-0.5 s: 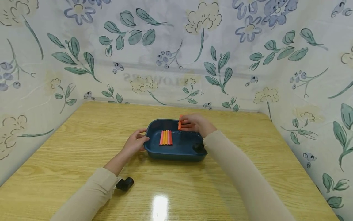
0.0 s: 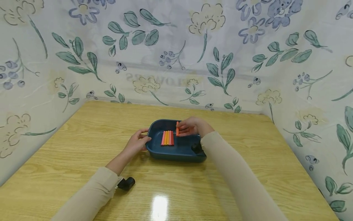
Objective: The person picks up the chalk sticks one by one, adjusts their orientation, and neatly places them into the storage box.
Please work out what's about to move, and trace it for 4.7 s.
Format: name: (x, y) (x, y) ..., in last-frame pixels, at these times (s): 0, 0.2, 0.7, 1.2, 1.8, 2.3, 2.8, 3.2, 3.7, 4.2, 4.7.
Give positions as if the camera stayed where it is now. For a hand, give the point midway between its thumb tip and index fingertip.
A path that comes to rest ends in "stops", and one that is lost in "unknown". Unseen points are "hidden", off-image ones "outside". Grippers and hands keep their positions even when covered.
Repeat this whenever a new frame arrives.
orange chalk stick: (178, 128) (176, 131) (176, 134) (176, 137) stops
right hand: (167, 126) (167, 128) (166, 131) (166, 134) (167, 133) (170, 125) (173, 122) (179, 121) (191, 125) (203, 130) (209, 136)

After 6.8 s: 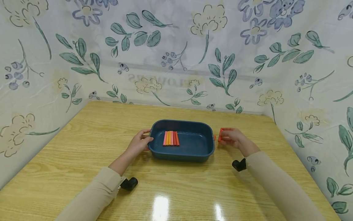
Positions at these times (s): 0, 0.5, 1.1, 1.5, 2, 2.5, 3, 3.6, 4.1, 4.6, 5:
red-orange chalk stick: (220, 136) (219, 130) (214, 125) (208, 124) (200, 123) (192, 123) (183, 127) (180, 133) (181, 137) stops
right hand: (211, 131) (210, 126) (205, 122) (199, 121) (191, 120) (183, 121) (174, 125) (170, 132) (172, 136) (172, 133) (171, 122)

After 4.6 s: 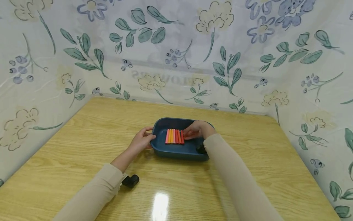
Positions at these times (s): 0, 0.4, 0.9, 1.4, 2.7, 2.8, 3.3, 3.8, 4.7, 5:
light orange chalk stick: (217, 137) (217, 137) (217, 137) (217, 137) (217, 137) (217, 137) (218, 139) (219, 141) (224, 130) (220, 127)
right hand: (175, 132) (174, 121) (182, 109) (194, 103) (213, 132) (211, 134) (207, 137) (208, 137) (213, 127) (208, 124)

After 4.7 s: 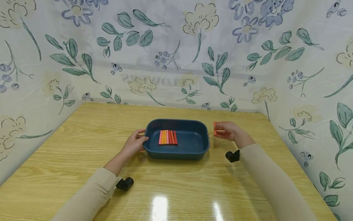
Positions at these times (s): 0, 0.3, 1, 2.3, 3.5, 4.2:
light orange chalk stick: (215, 128) (210, 126) (199, 124) (179, 129) (179, 137) (179, 137)
right hand: (204, 126) (199, 123) (190, 120) (169, 128) (171, 134) (178, 121)

